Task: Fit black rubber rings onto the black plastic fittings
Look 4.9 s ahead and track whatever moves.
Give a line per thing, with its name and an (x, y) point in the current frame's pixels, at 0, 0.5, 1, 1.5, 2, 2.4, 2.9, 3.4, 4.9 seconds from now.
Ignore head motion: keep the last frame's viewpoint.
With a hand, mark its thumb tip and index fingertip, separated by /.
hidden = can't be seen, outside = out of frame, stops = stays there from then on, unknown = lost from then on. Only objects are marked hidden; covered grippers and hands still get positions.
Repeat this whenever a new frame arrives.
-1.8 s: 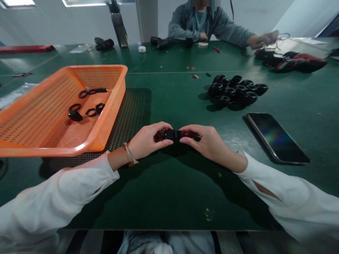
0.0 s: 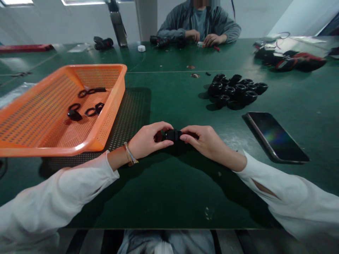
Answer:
black plastic fitting with rubber ring: (173, 135) (174, 135) (174, 135) (174, 135) (173, 132) (171, 132) (173, 127) (171, 130) (171, 132)
left hand: (173, 143)/(172, 133) (173, 143)/(173, 132) (173, 144)/(174, 132) (174, 142)/(173, 131) (173, 138)/(172, 130) (174, 139)/(172, 130) (173, 134)/(171, 128) (172, 138)/(171, 128) (173, 140)/(172, 126)
right hand: (178, 136)/(176, 138) (179, 135)/(177, 140) (179, 134)/(181, 143) (181, 130)/(184, 143) (179, 138)/(175, 132) (177, 134)/(173, 132) (178, 132)/(175, 127) (177, 132)/(173, 131) (176, 132)/(173, 132)

